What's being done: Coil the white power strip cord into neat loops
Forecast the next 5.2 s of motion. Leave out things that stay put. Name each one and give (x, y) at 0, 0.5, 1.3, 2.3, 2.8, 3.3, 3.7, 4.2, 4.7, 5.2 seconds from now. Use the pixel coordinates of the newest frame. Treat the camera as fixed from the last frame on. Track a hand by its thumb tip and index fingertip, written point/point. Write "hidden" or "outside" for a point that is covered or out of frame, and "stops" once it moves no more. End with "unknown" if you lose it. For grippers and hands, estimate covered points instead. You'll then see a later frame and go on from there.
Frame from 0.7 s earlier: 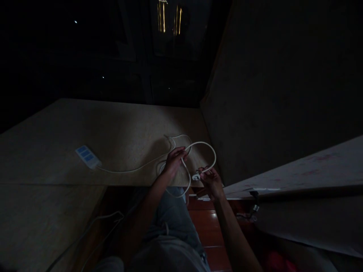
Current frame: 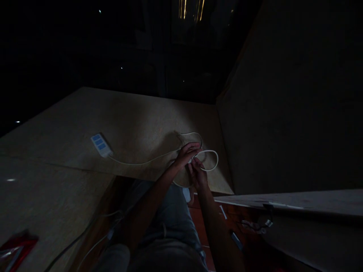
white power strip with cord: (179, 149) (177, 151) (172, 152) (170, 156) (172, 162) (171, 161) (170, 160) (173, 164) (176, 167) (179, 169)
left hand: (200, 150)/(199, 146) (169, 182)/(161, 176) (187, 172)/(185, 165) (177, 183)/(177, 177) (179, 186)/(177, 177) (168, 176)/(174, 175) (167, 173)/(170, 180) (176, 183)/(177, 186) (182, 177)/(181, 171) (180, 176)/(181, 179)
right hand: (194, 163)/(196, 160) (200, 158)/(205, 157) (189, 173)/(190, 172) (190, 185)/(192, 174) (196, 181)/(193, 168) (192, 182)/(200, 171) (194, 179)/(195, 175) (188, 173)/(188, 173) (185, 172)/(185, 176) (182, 175)/(181, 169)

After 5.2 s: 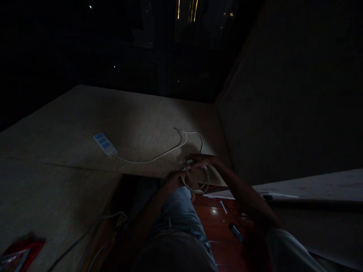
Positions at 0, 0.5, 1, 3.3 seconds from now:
left hand: (187, 171)/(187, 174) (190, 162)/(190, 169) (188, 161)/(185, 170) (181, 175)/(180, 182)
right hand: (189, 170)/(187, 165) (187, 175)/(184, 172) (196, 157)/(190, 151) (186, 184)/(184, 182)

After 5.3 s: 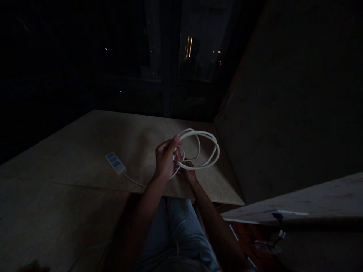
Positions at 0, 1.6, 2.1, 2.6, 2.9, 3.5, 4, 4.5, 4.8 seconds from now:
white power strip with cord: (190, 151) (194, 153) (196, 154) (200, 154) (199, 157) (203, 162) (210, 164) (224, 179) (223, 188)
left hand: (179, 136)/(179, 144) (186, 152)/(191, 159) unknown
right hand: (180, 162)/(179, 161) (209, 160)/(202, 159) (201, 164)/(204, 158) (207, 162)/(207, 159) (207, 164)/(206, 161) (214, 163)/(213, 164) (224, 161)/(224, 169) (235, 167)/(234, 167) (221, 179)/(215, 179)

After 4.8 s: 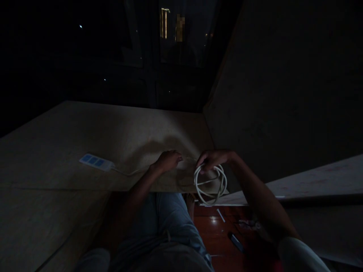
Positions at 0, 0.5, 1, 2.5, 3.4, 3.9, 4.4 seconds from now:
white power strip with cord: (206, 182) (196, 165) (193, 173) (174, 172) (174, 176) (186, 166) (195, 168)
left hand: (182, 160)/(180, 163) (182, 155)/(185, 157) (172, 169)/(171, 164) (166, 173)/(170, 176) (163, 174)/(171, 176) (182, 208)/(181, 197) (166, 188)/(168, 184)
right hand: (203, 174)/(198, 174) (174, 171)/(186, 174) (186, 174)/(187, 168) (184, 171)/(185, 171) (184, 178)/(184, 182) (187, 173)/(190, 169) (197, 171)/(200, 172)

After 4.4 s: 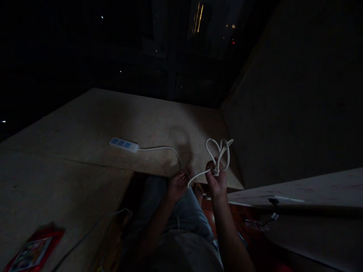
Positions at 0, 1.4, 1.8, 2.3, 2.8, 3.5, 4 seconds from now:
white power strip with cord: (214, 159) (193, 181) (190, 180) (185, 182) (183, 174) (184, 168) (193, 169)
left hand: (184, 173)/(186, 170) (180, 167)/(188, 173) (182, 174)/(186, 174) (178, 167)/(178, 177) (170, 166)/(172, 178) (172, 167)/(178, 172) (167, 158)/(171, 159)
right hand: (216, 160)/(219, 162) (189, 176)/(187, 175) (186, 176)/(182, 177) (180, 176)/(174, 169) (189, 170)/(186, 160) (198, 161)/(194, 162) (201, 155)/(198, 161)

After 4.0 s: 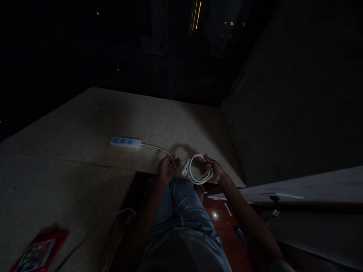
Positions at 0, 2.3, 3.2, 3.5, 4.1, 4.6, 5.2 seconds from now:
white power strip with cord: (196, 168) (178, 163) (178, 163) (178, 163) (179, 163) (179, 168) (177, 168)
left hand: (169, 157)/(173, 158) (176, 167)/(178, 162) (176, 166)/(180, 161) (178, 166)/(181, 161) (179, 168)/(181, 161) (178, 168)/(182, 168) (173, 167)/(177, 169)
right hand: (203, 154)/(200, 160) (187, 182)/(189, 166) (182, 172)/(183, 173) (182, 173)/(182, 176) (182, 170)/(182, 170) (186, 159)/(185, 161) (185, 180)/(182, 182)

